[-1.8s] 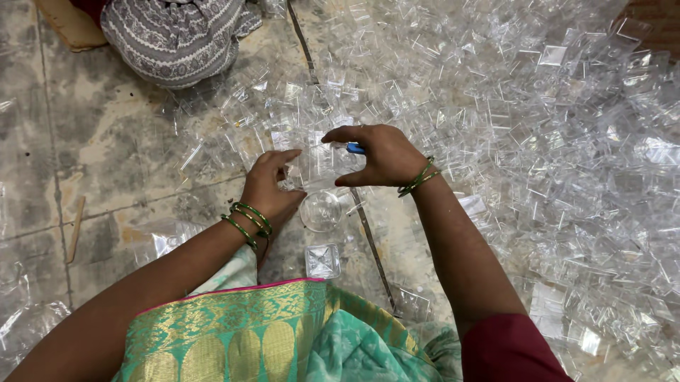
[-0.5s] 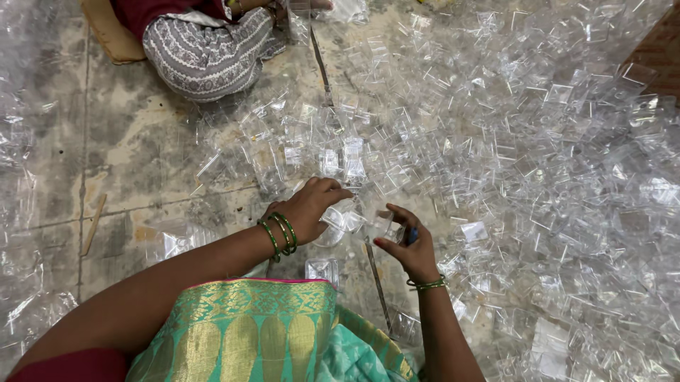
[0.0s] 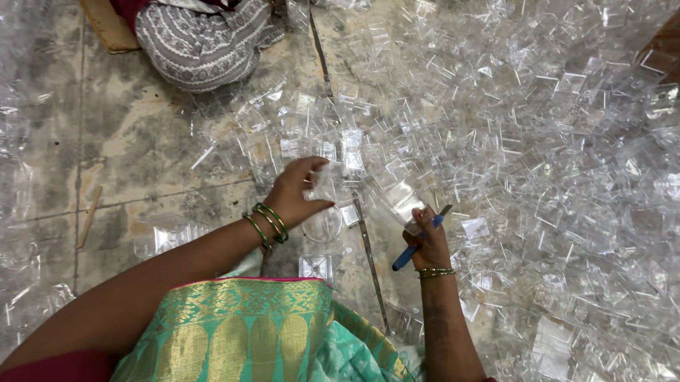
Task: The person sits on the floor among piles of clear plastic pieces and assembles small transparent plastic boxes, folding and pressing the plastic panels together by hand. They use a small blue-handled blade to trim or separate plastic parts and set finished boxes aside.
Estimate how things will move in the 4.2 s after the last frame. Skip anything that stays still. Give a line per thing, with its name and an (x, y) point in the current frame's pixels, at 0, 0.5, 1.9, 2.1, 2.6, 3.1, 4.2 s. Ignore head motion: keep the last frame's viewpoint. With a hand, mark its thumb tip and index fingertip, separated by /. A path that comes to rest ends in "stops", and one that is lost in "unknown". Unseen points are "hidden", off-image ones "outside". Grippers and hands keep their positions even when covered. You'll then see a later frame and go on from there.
blue-handled blade: (421, 239) (422, 240) (415, 194) (404, 181) (406, 205) (440, 239) (379, 240)
clear square plastic box: (324, 183) (299, 172) (342, 196) (338, 196) (344, 212) (355, 196) (355, 214)
clear square plastic box: (403, 203) (411, 202) (382, 196) (383, 193) (385, 212) (424, 209) hidden
left hand: (338, 203)/(333, 155) (324, 181)/(291, 146) (333, 213)/(346, 171) (340, 219)/(346, 170) (343, 234)/(356, 185) (378, 216)/(381, 164) (339, 251)/(348, 203)
right hand: (418, 196)/(416, 196) (425, 202)/(412, 183) (376, 211)/(386, 173) (376, 213)/(377, 170) (382, 236)/(373, 189) (421, 208)/(423, 186) (351, 238)/(352, 227)

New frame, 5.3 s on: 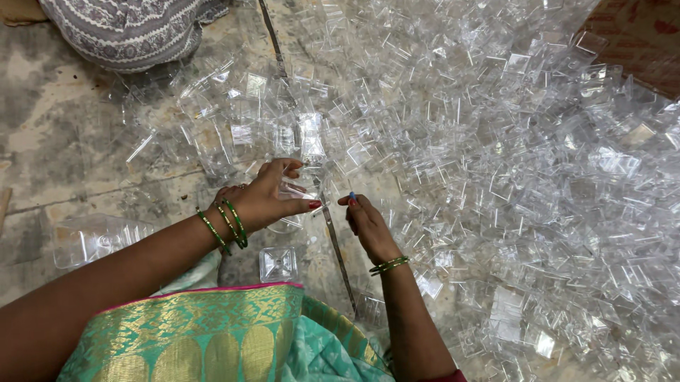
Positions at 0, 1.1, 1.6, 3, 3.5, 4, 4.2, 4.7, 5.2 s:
blue-handled blade: (353, 198) (331, 221) (338, 215) (325, 256) (378, 229) (363, 231) (357, 232) (353, 232) (350, 231)
clear square plastic box: (301, 188) (305, 199) (323, 198) (287, 260) (309, 224) (313, 218) (314, 219) (328, 218) (330, 220)
left hand: (322, 207)/(300, 159) (301, 221)/(304, 167) (316, 203)/(328, 159) (275, 192)/(286, 177) (293, 230)/(308, 212) (291, 217)/(299, 219) (291, 215)/(288, 222) (292, 202)/(306, 210) (288, 207)/(303, 212)
right hand: (351, 202)/(339, 205) (312, 218)/(333, 230) (322, 210)/(323, 220) (310, 264)/(307, 255) (356, 222)/(354, 220) (348, 216)/(342, 211) (346, 203)/(338, 206) (349, 197)/(343, 197) (349, 197)/(342, 197)

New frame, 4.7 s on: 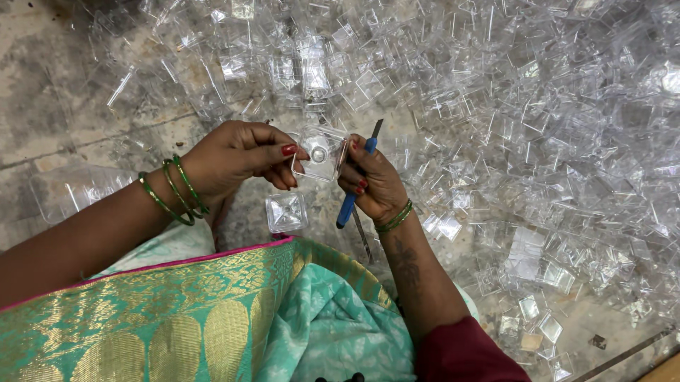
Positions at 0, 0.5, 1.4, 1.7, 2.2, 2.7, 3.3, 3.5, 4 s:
blue-handled blade: (359, 176) (356, 176) (325, 222) (407, 162) (402, 150) (417, 155) (365, 136) (350, 143) (335, 167)
clear square plastic box: (319, 154) (320, 156) (290, 216) (281, 217) stops
clear square plastic box: hidden hidden hidden hidden (370, 150) (300, 153) (296, 130) (296, 136) (294, 131)
left hand: (290, 146)/(307, 154) (286, 152)/(304, 157) (239, 133)/(240, 135) (257, 143)/(262, 132) (302, 159)/(293, 111) (313, 186)/(312, 121) (299, 167)/(293, 104) (300, 173)/(299, 104) (299, 162)/(293, 99)
right hand: (353, 139)/(347, 139) (353, 139)/(346, 139) (285, 242)/(288, 217) (367, 158)/(405, 119) (365, 142)/(389, 109) (406, 122)/(408, 127) (359, 138)/(351, 134) (307, 190)/(345, 155) (301, 164)/(331, 168)

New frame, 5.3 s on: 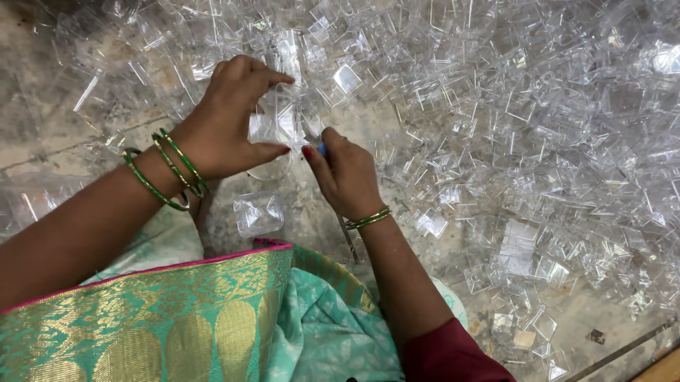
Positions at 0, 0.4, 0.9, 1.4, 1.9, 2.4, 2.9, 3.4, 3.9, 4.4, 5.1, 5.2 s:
blue-handled blade: (322, 147) (337, 138) (333, 139) (327, 151) (347, 138) (342, 139) (332, 144) (354, 137) (356, 144) (342, 162) (340, 166) (356, 158)
clear square plastic box: (278, 119) (298, 120) (298, 118) (283, 119) (303, 121) (305, 118) (306, 114) (288, 108) (292, 133) (295, 112) (300, 152) (290, 160)
left hand: (280, 150)/(283, 74) (306, 148)/(297, 78) (296, 148)/(298, 68) (286, 148)/(288, 78) (312, 146)/(307, 89) (309, 143)/(308, 88) (308, 137)/(305, 86) (291, 136)/(284, 74) (302, 161)/(290, 114) (282, 109)/(302, 94) (276, 177)/(305, 128) (270, 176)/(297, 134)
right hand: (304, 148)/(327, 155) (300, 156)/(333, 149) (299, 149)/(334, 149) (306, 148)/(331, 157) (314, 142)/(340, 152) (316, 140)/(336, 154) (314, 137)/(324, 152) (329, 126)/(331, 133) (319, 143)/(321, 138) (341, 119)/(326, 117) (325, 126)/(318, 121) (356, 123)/(340, 109)

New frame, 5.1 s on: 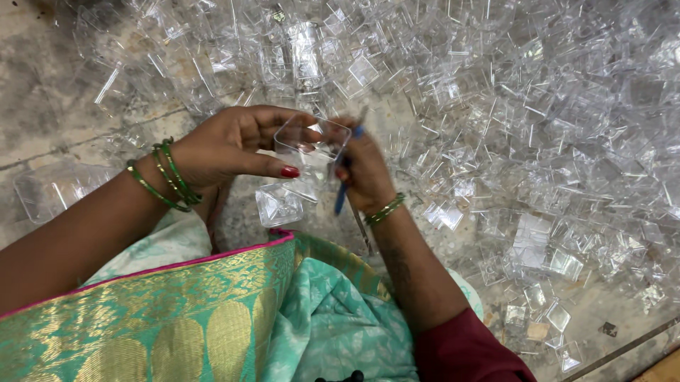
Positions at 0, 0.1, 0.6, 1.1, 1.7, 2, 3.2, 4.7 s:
blue-handled blade: (348, 162) (366, 155) (315, 193) (399, 149) (370, 142) (370, 141) (336, 160) (335, 172)
clear square plastic box: (310, 149) (301, 156) (285, 201) (272, 208) stops
clear square plastic box: hidden hidden hidden hidden (320, 133) (316, 147) (286, 131) (273, 124)
left hand: (286, 173)/(314, 124) (280, 172)/(306, 130) (232, 108)/(238, 89) (236, 107)/(244, 107) (302, 133)/(301, 131) (301, 142)/(313, 124) (279, 164)/(286, 101) (275, 153)/(266, 92)
right hand: (333, 121)/(327, 117) (366, 119)/(349, 104) (300, 227)/(289, 177) (363, 147)/(382, 118) (346, 124)/(362, 124) (332, 160)/(353, 151) (293, 166)/(325, 162) (293, 171)/(289, 131)

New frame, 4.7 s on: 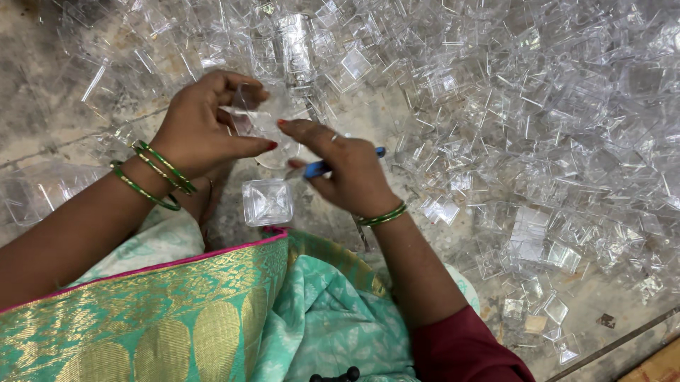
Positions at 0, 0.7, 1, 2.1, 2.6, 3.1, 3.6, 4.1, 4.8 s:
blue-handled blade: (331, 166) (318, 211) (402, 130) (375, 121) (339, 131) (321, 153) (344, 126) (350, 131) (339, 132)
clear square plastic box: (266, 117) (268, 197) (267, 203) stops
clear square plastic box: hidden hidden hidden (290, 133) (279, 135) (273, 125) (285, 133) (290, 132) (289, 116)
left hand: (270, 147)/(259, 85) (211, 82)/(230, 71) (216, 89)/(229, 78) (292, 162)/(293, 95) (279, 170)/(281, 92) (282, 157)/(269, 82) (292, 172)/(283, 79) (288, 170)/(287, 96) (292, 145)/(270, 69)
right hand: (288, 165)/(284, 124) (296, 233)/(280, 218) (369, 134)/(381, 108) (347, 126)/(353, 104) (297, 177)/(343, 146) (298, 155)/(324, 160) (330, 128)/(325, 130) (314, 181)/(353, 144) (303, 152)/(341, 145)

